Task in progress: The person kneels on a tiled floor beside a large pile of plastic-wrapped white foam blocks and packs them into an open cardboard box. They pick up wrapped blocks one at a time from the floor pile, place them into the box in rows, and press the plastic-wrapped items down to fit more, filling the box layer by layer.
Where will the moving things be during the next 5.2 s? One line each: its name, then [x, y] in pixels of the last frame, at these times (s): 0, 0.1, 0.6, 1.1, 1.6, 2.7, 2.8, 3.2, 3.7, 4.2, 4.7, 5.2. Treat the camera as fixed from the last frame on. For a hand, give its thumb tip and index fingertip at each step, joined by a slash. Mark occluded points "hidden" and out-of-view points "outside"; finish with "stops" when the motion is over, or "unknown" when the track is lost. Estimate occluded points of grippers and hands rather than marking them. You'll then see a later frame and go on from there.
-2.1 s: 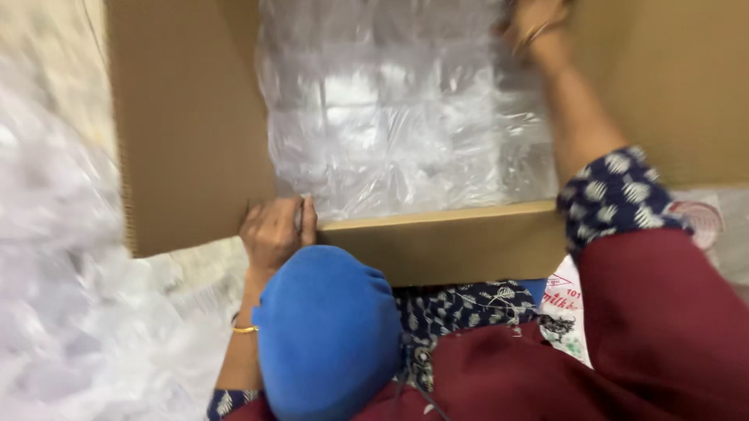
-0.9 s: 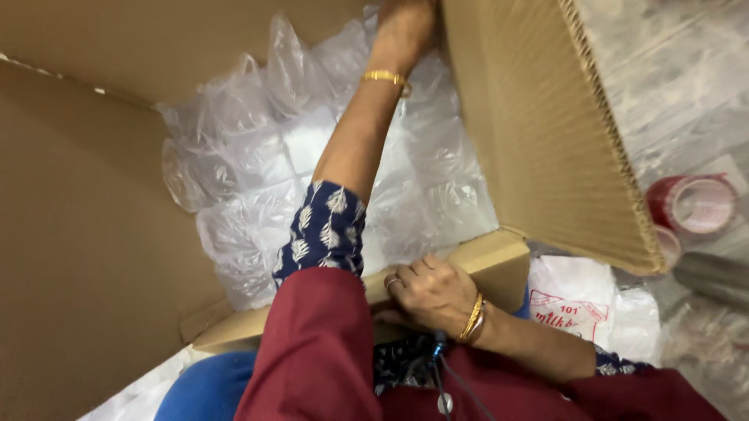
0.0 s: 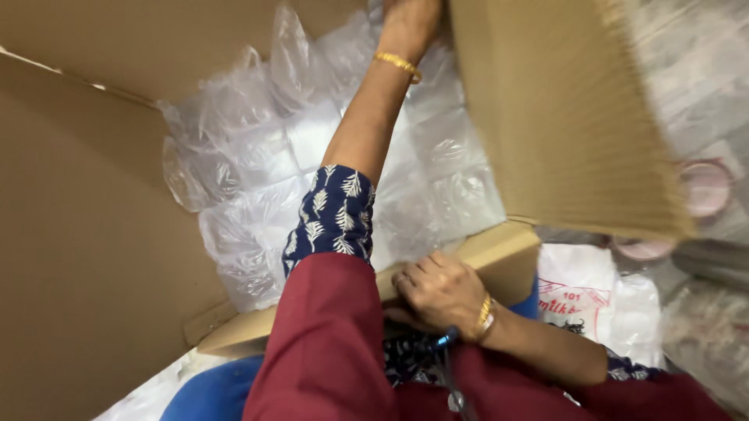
open cardboard box: [328, 175] [327, 175] [245, 198] [288, 195] [312, 188] [191, 331] stops
plastic-wrapped white block: hidden hidden hidden outside outside outside outside [278, 160] [245, 224] [189, 286] stops
plastic-wrapped white block: hidden hidden hidden hidden hidden hidden hidden outside outside outside [211, 378] [183, 299]
right hand: [390, 312]/[405, 280] [387, 299]/[408, 273] [333, 313]/[346, 289] [370, 254]/[369, 246] [380, 227]/[385, 222] [216, 391]/[176, 352] outside/[122, 389] [289, 122]/[309, 57] [279, 234]/[286, 197] [272, 281]/[256, 249] [273, 284]/[256, 263] [256, 248]/[234, 179]

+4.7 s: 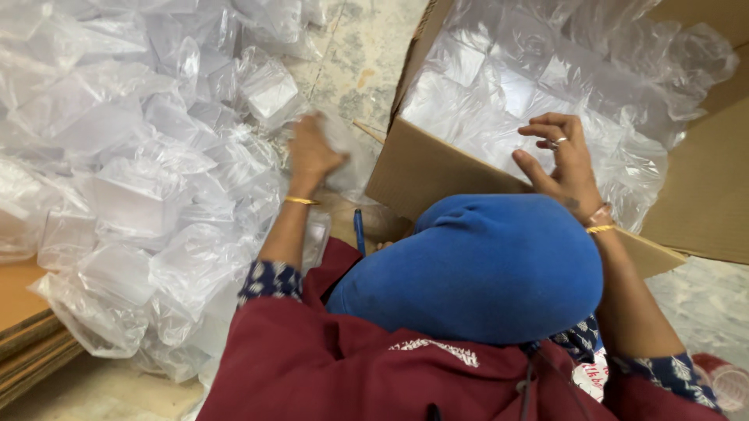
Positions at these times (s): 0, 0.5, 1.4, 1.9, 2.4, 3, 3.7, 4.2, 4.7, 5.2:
plastic-wrapped white block: [339, 158] [615, 99] [557, 118] stops
plastic-wrapped white block: hidden [384, 219] [334, 175] [321, 164] [547, 137] [608, 152] [601, 142] stops
plastic-wrapped white block: [269, 91] [269, 91] [269, 91] [269, 91] [269, 91] [271, 95] [467, 95] [628, 184] [615, 171] [637, 169]
plastic-wrapped white block: [311, 240] [311, 240] [311, 240] [311, 240] [311, 240] [311, 240] [311, 240] [311, 240] [298, 225] [343, 145]
left hand: [346, 151]/[316, 106] [435, 144]/[407, 118] [402, 231]/[404, 216] [326, 148]/[294, 125] [496, 181]/[497, 151] [303, 121]/[264, 67] [464, 140]/[455, 112] [311, 141]/[283, 110] [309, 249]/[301, 203] [345, 183]/[312, 111]
right hand: [514, 156]/[521, 130] [604, 125]/[664, 74] [532, 172]/[583, 119] [578, 151]/[601, 122] [554, 161]/[653, 33] [618, 181]/[636, 164] [614, 197]/[670, 110] [643, 196]/[654, 186] [580, 199]/[613, 175] [604, 181]/[639, 145]

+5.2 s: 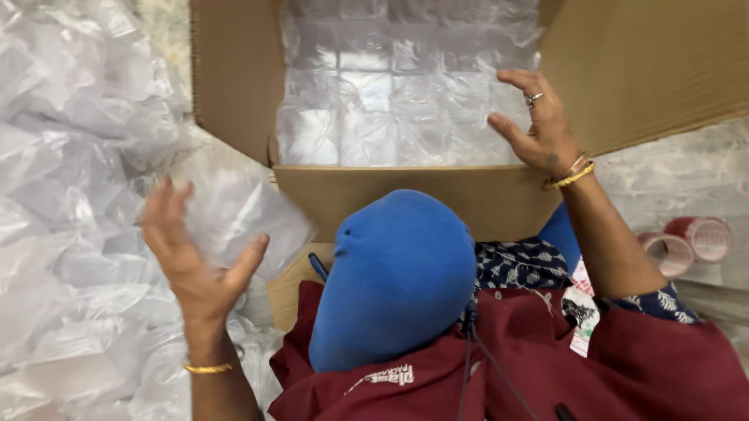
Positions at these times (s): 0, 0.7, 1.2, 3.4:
plastic-wrapped white block: [240, 213] [383, 33] [345, 71] [323, 58]
left hand: [269, 241]/[200, 196] [372, 17]/outside [353, 20]/[356, 5] [164, 91]/[113, 82]
right hand: [492, 122]/[502, 79] [390, 50]/[393, 21] [359, 93]/outside [472, 44]/[489, 28]

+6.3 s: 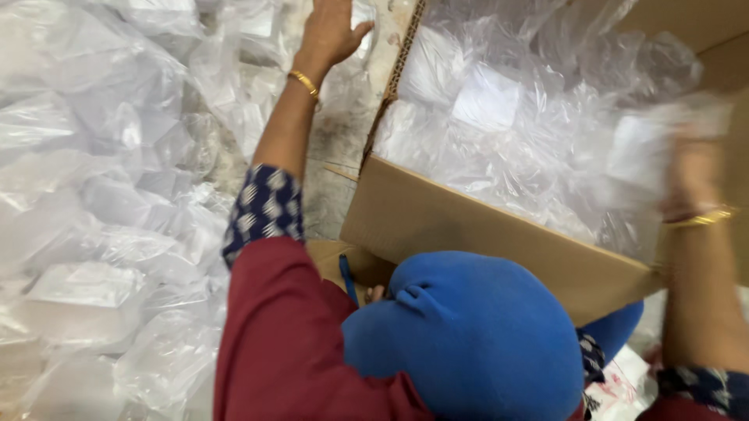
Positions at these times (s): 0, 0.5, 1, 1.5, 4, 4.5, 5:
plastic-wrapped white block: [653, 150] [655, 136] [638, 152] [617, 171] hidden hidden hidden
plastic-wrapped white block: [355, 29] [335, 34] [334, 49] [152, 24] hidden hidden [557, 17]
right hand: [693, 113]/[683, 113] [607, 172]/[647, 110] [607, 171]/[656, 117] [589, 149]/[620, 132] unknown

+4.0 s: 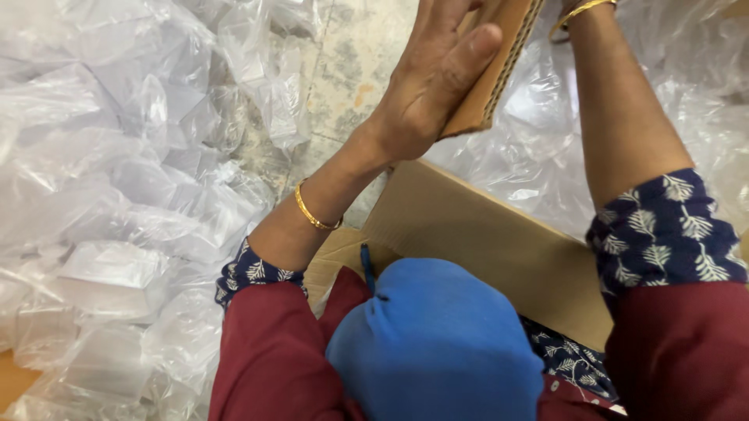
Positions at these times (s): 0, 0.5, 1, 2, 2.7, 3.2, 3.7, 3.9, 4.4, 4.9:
plastic-wrapped white block: hidden hidden outside outside [664, 13] [607, 11] [543, 9] [516, 8] stops
plastic-wrapped white block: hidden hidden hidden [297, 95] [297, 95] [297, 95] [297, 95] [297, 95] [223, 22] outside
left hand: [473, 56]/outside [491, 167]/[443, 97] [572, 78]/outside [579, 172]/[672, 68] [602, 88]/[658, 21] [601, 88]/[648, 43] [407, 209]/[344, 241] [284, 50]/[211, 22] [272, 29]/[136, 24] unknown

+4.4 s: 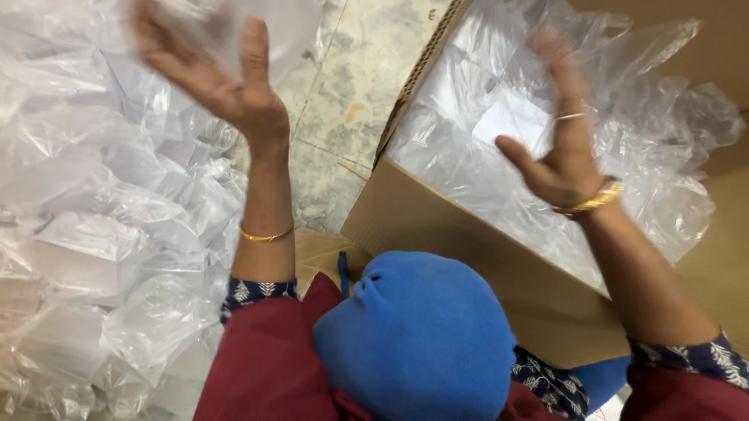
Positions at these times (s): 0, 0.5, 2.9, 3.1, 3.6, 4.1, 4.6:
plastic-wrapped white block: [234, 29] [687, 59] hidden hidden hidden hidden hidden
plastic-wrapped white block: hidden hidden hidden [346, 132] [320, 86] [602, 135] [581, 99]
right hand: [497, 145]/[546, 58] [698, 55]/[731, 37] [575, 81]/[597, 50] [573, 76]/[598, 41] [556, 134]/[588, 86] [578, 173]/[653, 143] [556, 106]/[589, 89]

